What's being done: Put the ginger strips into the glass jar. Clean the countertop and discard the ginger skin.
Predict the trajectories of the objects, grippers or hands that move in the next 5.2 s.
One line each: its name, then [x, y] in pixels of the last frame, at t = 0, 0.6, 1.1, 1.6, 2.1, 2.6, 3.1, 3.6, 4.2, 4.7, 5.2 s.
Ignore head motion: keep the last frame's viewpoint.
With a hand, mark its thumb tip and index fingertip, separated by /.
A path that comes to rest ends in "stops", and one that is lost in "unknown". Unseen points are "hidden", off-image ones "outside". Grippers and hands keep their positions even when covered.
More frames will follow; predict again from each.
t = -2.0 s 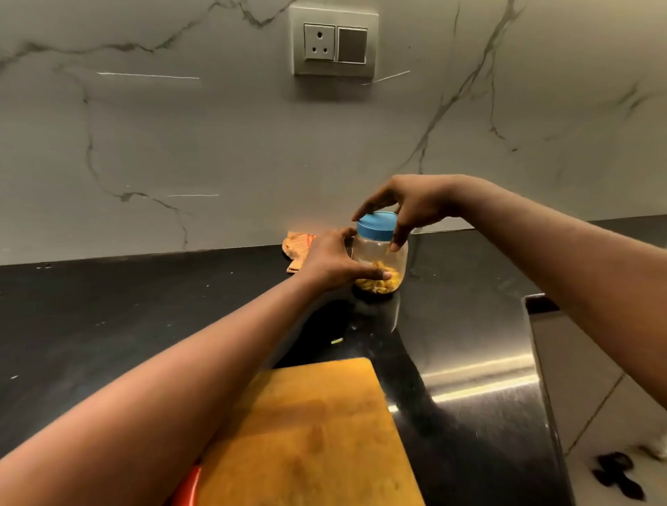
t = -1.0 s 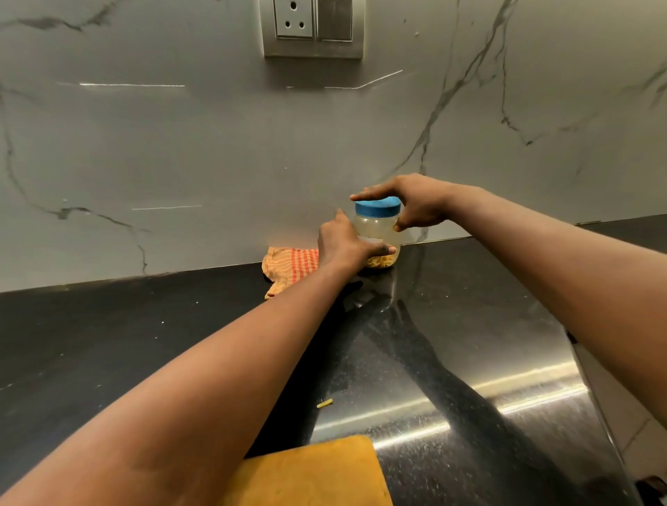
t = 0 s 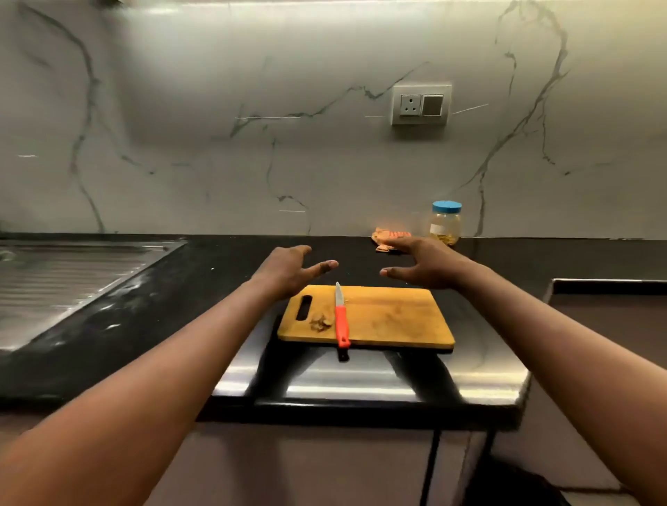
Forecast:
wooden cutting board: [367, 316] [367, 316] [367, 316] [367, 316] [367, 316] [366, 316] [405, 310] [536, 311] [645, 462] outside outside
knife with red handle: [341, 314] [341, 314] [341, 314] [341, 314] [341, 314] [348, 311] [395, 306] [588, 294] outside outside outside
pile of ginger peels: [320, 323] [320, 323] [320, 323] [320, 323] [320, 323] [320, 323] [371, 325] [547, 320] outside outside outside
left hand: [335, 265]/[308, 247] [336, 242]/[308, 209] [343, 84]/[308, 44] [338, 6]/outside [294, 257]/[281, 246] [294, 312]/[286, 313] [342, 312]/[340, 314] [526, 319]/[518, 314] outside/[645, 480] outside outside
right hand: [382, 273]/[383, 238] [360, 248]/[387, 211] [372, 89]/[411, 45] [374, 9]/outside [334, 251]/[346, 215] [347, 311]/[345, 315] [409, 313]/[410, 299] [628, 302]/[621, 291] outside outside outside

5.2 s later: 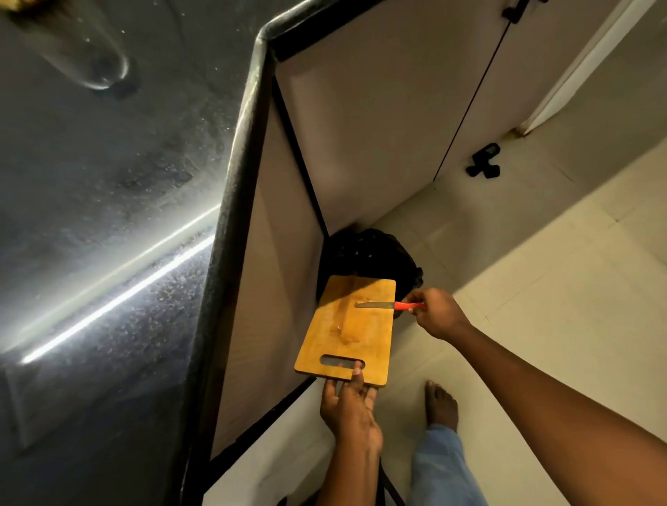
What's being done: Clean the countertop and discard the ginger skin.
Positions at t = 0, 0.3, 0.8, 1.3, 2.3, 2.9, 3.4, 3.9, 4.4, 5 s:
wooden cutting board: [348, 328] [340, 333] [348, 328] [352, 340] [460, 353] [242, 349] outside outside outside outside
knife with red handle: [393, 306] [388, 291] [375, 332] [390, 292] [511, 302] [368, 294] outside outside outside outside
pile of ginger peels: [361, 300] [354, 280] hidden hidden hidden hidden hidden hidden hidden hidden
left hand: [365, 371]/[344, 364] [356, 374]/[336, 369] [360, 366]/[343, 360] [366, 381]/[346, 370] [430, 468]/[401, 414] outside outside outside outside outside
right hand: [416, 310]/[405, 308] [412, 298]/[400, 293] [399, 336]/[389, 331] [413, 303]/[402, 298] [533, 325]/[541, 316] [384, 363]/[475, 275] outside outside outside outside

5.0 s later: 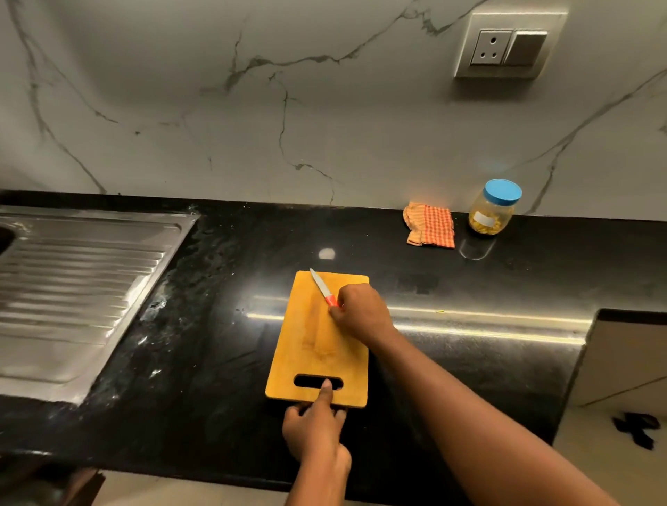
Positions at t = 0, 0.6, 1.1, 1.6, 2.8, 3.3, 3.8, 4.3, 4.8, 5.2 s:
wooden cutting board: [322, 336] [326, 337] [326, 337] [326, 337] [328, 336] [320, 343] [323, 344] [319, 347] [351, 343] [347, 333]
knife with red handle: [329, 298] [331, 306] [331, 306] [331, 306] [325, 306] [311, 314] [313, 318] [313, 333] [342, 329] [334, 312]
orange checked cloth: [429, 225] [429, 225] [429, 222] [388, 230] [398, 273] [426, 298] [484, 329] [417, 337] [428, 372] [424, 362]
left hand: [330, 385]/[322, 398] [324, 327]/[312, 325] [366, 337]/[349, 304] [340, 318]/[317, 292] [339, 322]/[291, 311] [325, 329]/[286, 326] [333, 331]/[283, 332] [335, 363]/[279, 354] [350, 359]/[305, 346] [350, 348]/[330, 338]
right hand: [330, 300]/[341, 309] [336, 296]/[350, 293] [401, 237]/[424, 215] [365, 231]/[374, 215] [379, 277]/[385, 255] [410, 302]/[415, 277] [460, 330]/[473, 305] [402, 362]/[407, 333] [403, 389]/[415, 353] [404, 381]/[412, 346]

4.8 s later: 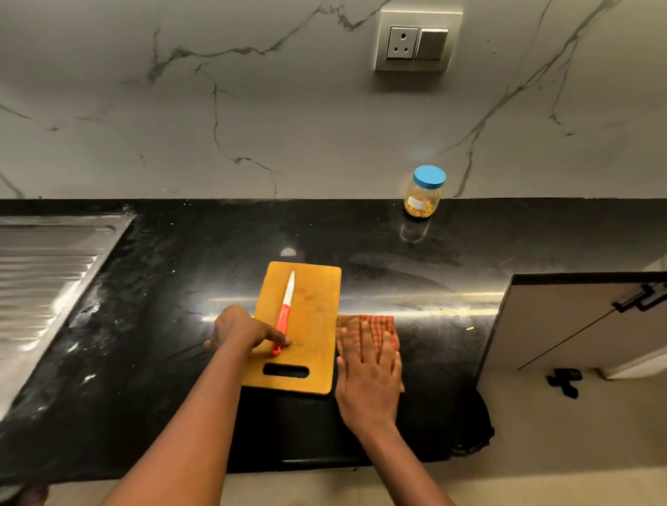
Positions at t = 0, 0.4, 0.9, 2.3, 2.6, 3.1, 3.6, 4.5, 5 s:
wooden cutting board: [294, 326] [288, 316] [277, 240] [289, 319] [271, 334] [308, 342] [353, 330] [355, 339] [355, 339]
knife with red handle: [283, 312] [274, 296] [249, 231] [270, 301] [255, 313] [306, 310] [357, 303] [360, 310] [360, 310]
orange checked cloth: [369, 345] [365, 336] hidden [392, 310] [377, 323] [419, 247] [464, 261] [373, 220] [373, 220]
left hand: [292, 340]/[248, 333] [289, 328]/[273, 322] [268, 246]/[266, 250] [286, 323]/[281, 319] [268, 341]/[263, 332] [296, 342]/[308, 296] [337, 317]/[357, 286] [343, 316]/[341, 294] [466, 329]/[463, 320]
right hand: [344, 362]/[354, 328] [345, 354]/[352, 321] [283, 295]/[293, 272] [368, 316]/[381, 290] [364, 338]/[364, 309] [403, 247]/[408, 234] [445, 257]/[455, 242] [371, 211]/[374, 192] [478, 340]/[472, 332]

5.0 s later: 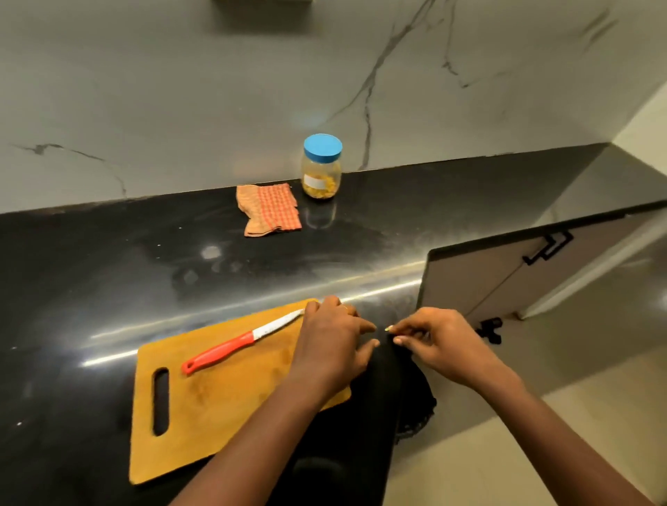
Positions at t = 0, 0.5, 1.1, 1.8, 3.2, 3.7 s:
orange checked cloth: [268, 209] [268, 209] [268, 209] [268, 209] [386, 289] [286, 234]
small ginger strip: [389, 329] [390, 327] [442, 350] hidden hidden hidden
left hand: [382, 336]/[378, 322] [390, 322]/[388, 320] [457, 327]/[456, 325] [352, 295]/[348, 297] [281, 344]/[267, 323] [239, 307]/[227, 289]
right hand: [398, 343]/[390, 335] [401, 326]/[391, 327] [448, 352]/[446, 354] [418, 273]/[415, 262] [375, 311]/[377, 280] [268, 249]/[269, 228]

